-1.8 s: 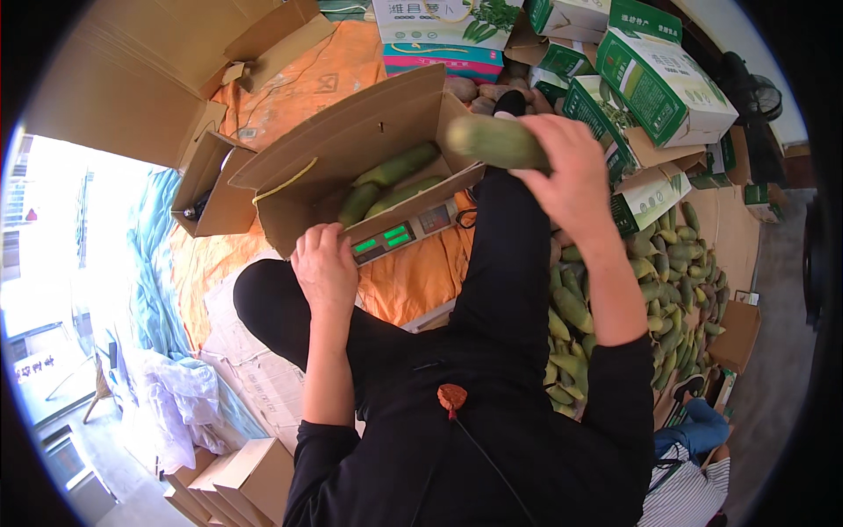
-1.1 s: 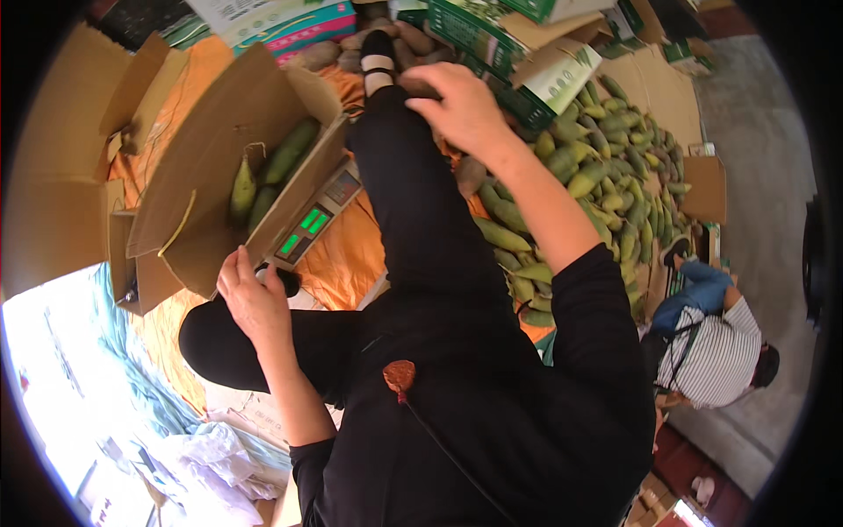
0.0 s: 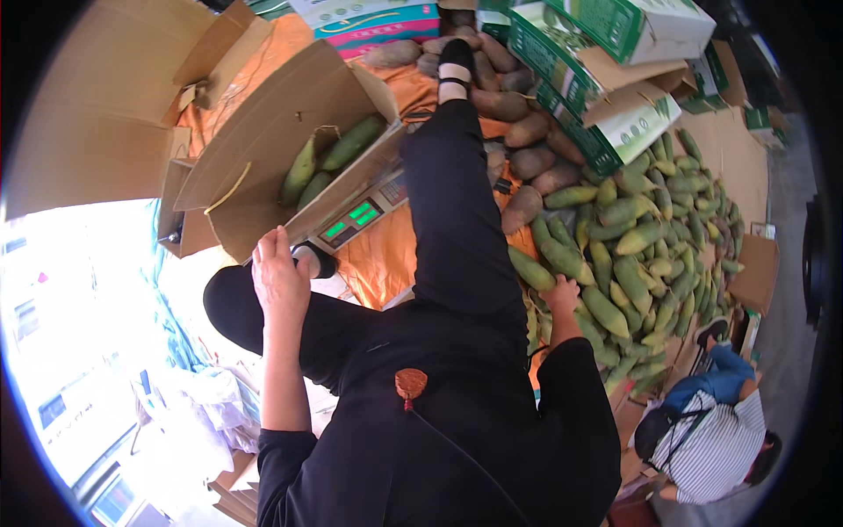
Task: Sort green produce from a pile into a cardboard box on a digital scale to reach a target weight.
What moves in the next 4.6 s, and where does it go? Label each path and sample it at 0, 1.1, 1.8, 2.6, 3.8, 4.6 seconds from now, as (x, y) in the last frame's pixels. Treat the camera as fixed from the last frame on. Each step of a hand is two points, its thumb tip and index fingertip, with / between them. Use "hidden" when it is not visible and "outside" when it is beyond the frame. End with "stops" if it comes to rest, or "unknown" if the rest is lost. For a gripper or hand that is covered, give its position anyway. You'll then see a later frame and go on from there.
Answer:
open brown cardboard box: (292, 158) (284, 164) (283, 161) (304, 157) (288, 164) (272, 174)
long green radish: (531, 269) (538, 145) (324, 179) stops
green radish: hidden hidden hidden (533, 288) (569, 177) (354, 148)
right hand: (541, 297)/(560, 278) (573, 182)/(576, 172) (348, 122)/(353, 97) (538, 301)/(542, 294) (573, 183)/(572, 170) (302, 152)/(281, 122)

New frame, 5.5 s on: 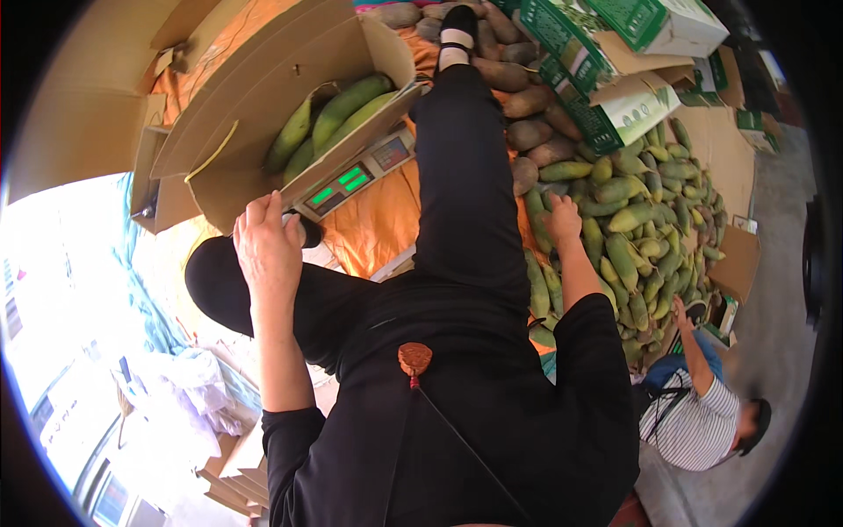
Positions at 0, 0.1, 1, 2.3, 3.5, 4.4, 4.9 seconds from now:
green radish: (537, 217) (536, 215) (533, 207) (542, 209) (588, 304) (557, 354) (564, 341)
left hand: (290, 219)/(275, 195) (291, 220)/(276, 195) (286, 219)/(271, 194) (268, 216)/(258, 195) (268, 207)/(261, 187) (264, 209)/(259, 187) (261, 204)/(255, 184)
right hand: (547, 217)/(551, 196) (544, 220)/(546, 198) (525, 226)/(545, 200) (521, 210)/(548, 208) (578, 291)/(594, 304) (568, 340)/(562, 358) (568, 326)/(570, 344)

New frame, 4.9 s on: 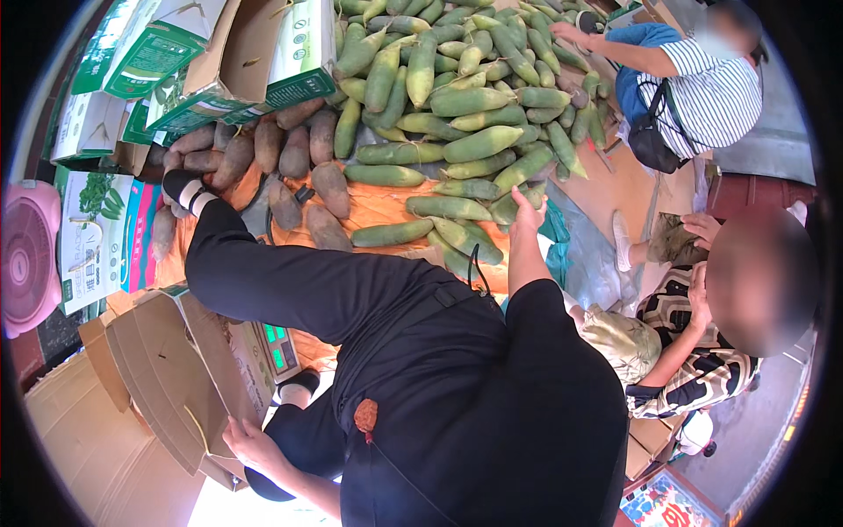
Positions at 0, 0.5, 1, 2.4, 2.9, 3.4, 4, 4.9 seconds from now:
green radish: (448, 207) (448, 207) (448, 207) (450, 209) (429, 207) (415, 163) (118, 251) (221, 380)
right hand: (517, 190)/(542, 194) (531, 193)/(551, 202) (534, 194)/(550, 205) (425, 214)/(426, 204) (428, 218)/(425, 196) (411, 179)/(407, 161) (102, 282)/(68, 247) (309, 175)/(308, 167)

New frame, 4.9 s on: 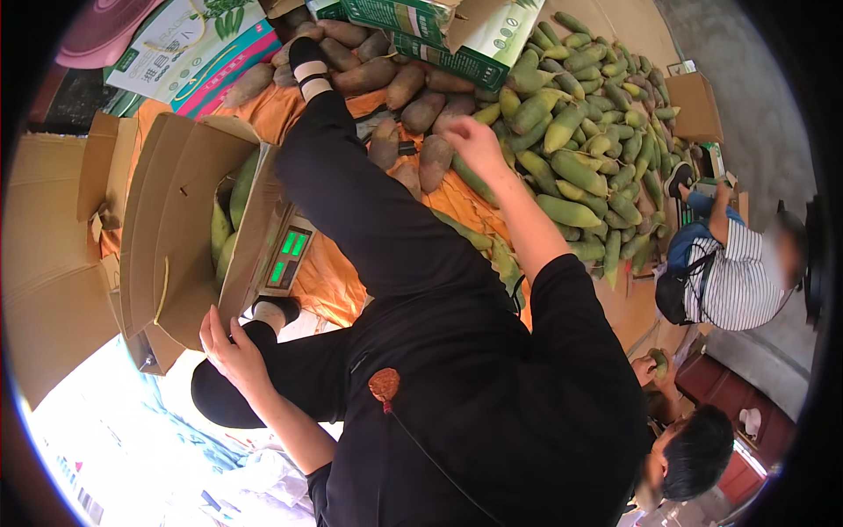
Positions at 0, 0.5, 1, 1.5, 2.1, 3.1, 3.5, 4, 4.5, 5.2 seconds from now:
green radish: (474, 178) (474, 178) (474, 178) (474, 178) (476, 178) (459, 186) (459, 188) (466, 179) (469, 175) (307, 40)
left hand: (231, 320)/(213, 307) (223, 322)/(208, 307) (225, 322)/(206, 307) (223, 324)/(206, 310) (218, 323)/(202, 309) (213, 325)/(199, 309) (218, 326)/(202, 311) (231, 325)/(212, 309) stops
right hand: (446, 137)/(447, 130) (476, 234)/(477, 230) (463, 232)/(467, 224) (459, 215)/(463, 207) (477, 204)/(496, 187) (463, 219)/(477, 203) (461, 217)/(476, 202) (454, 201)/(473, 178) (462, 191)/(478, 175) (258, 100)/(243, 38)

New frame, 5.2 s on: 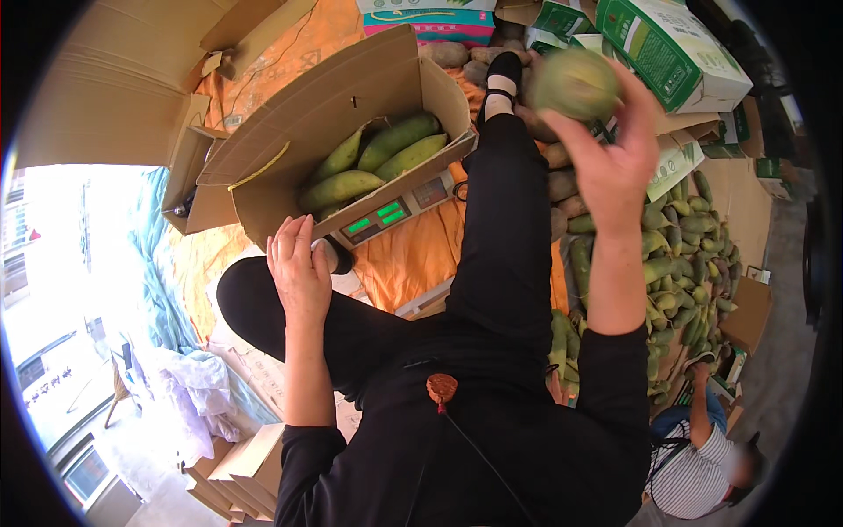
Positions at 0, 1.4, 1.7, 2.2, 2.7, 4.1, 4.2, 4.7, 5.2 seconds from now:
green radish: (574, 86) (340, 152) stops
left hand: (317, 245)/(308, 217) (304, 232)/(300, 209) (303, 233)/(300, 209) (302, 232)/(299, 210) (304, 234)/(300, 211) (231, 241)/(227, 215) (224, 229)/(221, 208) (247, 198)/(242, 210) (272, 207)/(267, 218)
right hand: (550, 112)/(590, 66) (513, 305)/(518, 301) (527, 312)/(530, 308) (552, 315)/(556, 307) (549, 320)/(556, 312) (549, 128)/(553, 115) (545, 107)/(549, 92) (461, 86)/(479, 86) (459, 109)/(479, 112)

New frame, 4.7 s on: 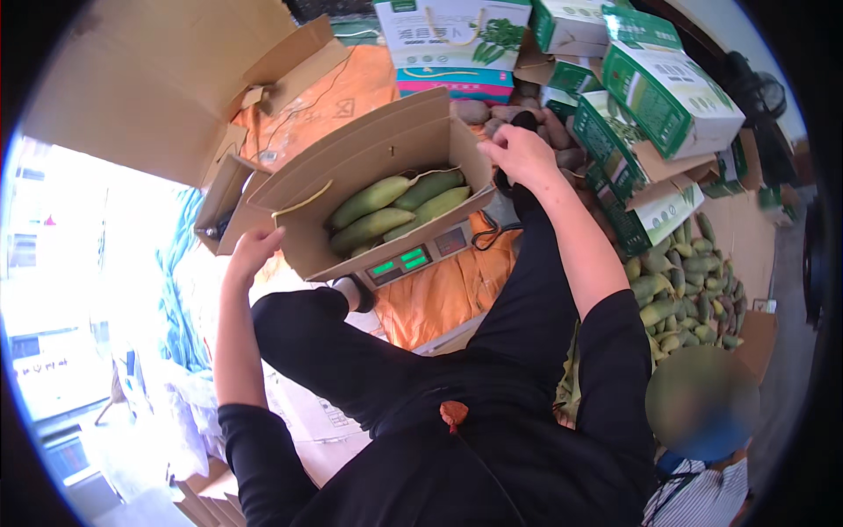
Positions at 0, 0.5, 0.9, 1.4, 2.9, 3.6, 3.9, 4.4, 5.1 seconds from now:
open brown cardboard box: (375, 187) (380, 193) (379, 194) (378, 196) (255, 338) (325, 432) (322, 425) hidden hidden
long green radish: (432, 211) (432, 211) (432, 211) (432, 211) (304, 317) hidden hidden hidden hidden
green radish: (428, 188) (428, 188) (428, 188) (428, 188) (279, 304) hidden hidden hidden hidden
green radish: (373, 228) (373, 228) (373, 228) (373, 228) (275, 351) hidden hidden hidden hidden
green radish: (370, 200) (370, 200) (370, 200) (370, 200) (253, 340) hidden hidden hidden hidden
left hand: (283, 232)/(276, 242) (304, 244)/(297, 253) (302, 240)/(293, 258) (303, 240)/(295, 254) (245, 408)/(246, 413) (268, 387)/(268, 389) (274, 383)/(274, 384) (313, 396)/(313, 395) (359, 266)/(366, 252)
right hand: (480, 146)/(495, 145) (477, 166)/(494, 169) (473, 162)/(489, 172) (473, 167)/(487, 169) (287, 280)/(293, 271) (272, 338)/(278, 332) (290, 236)/(296, 234) (600, 81)/(608, 66) (661, 169)/(682, 141)

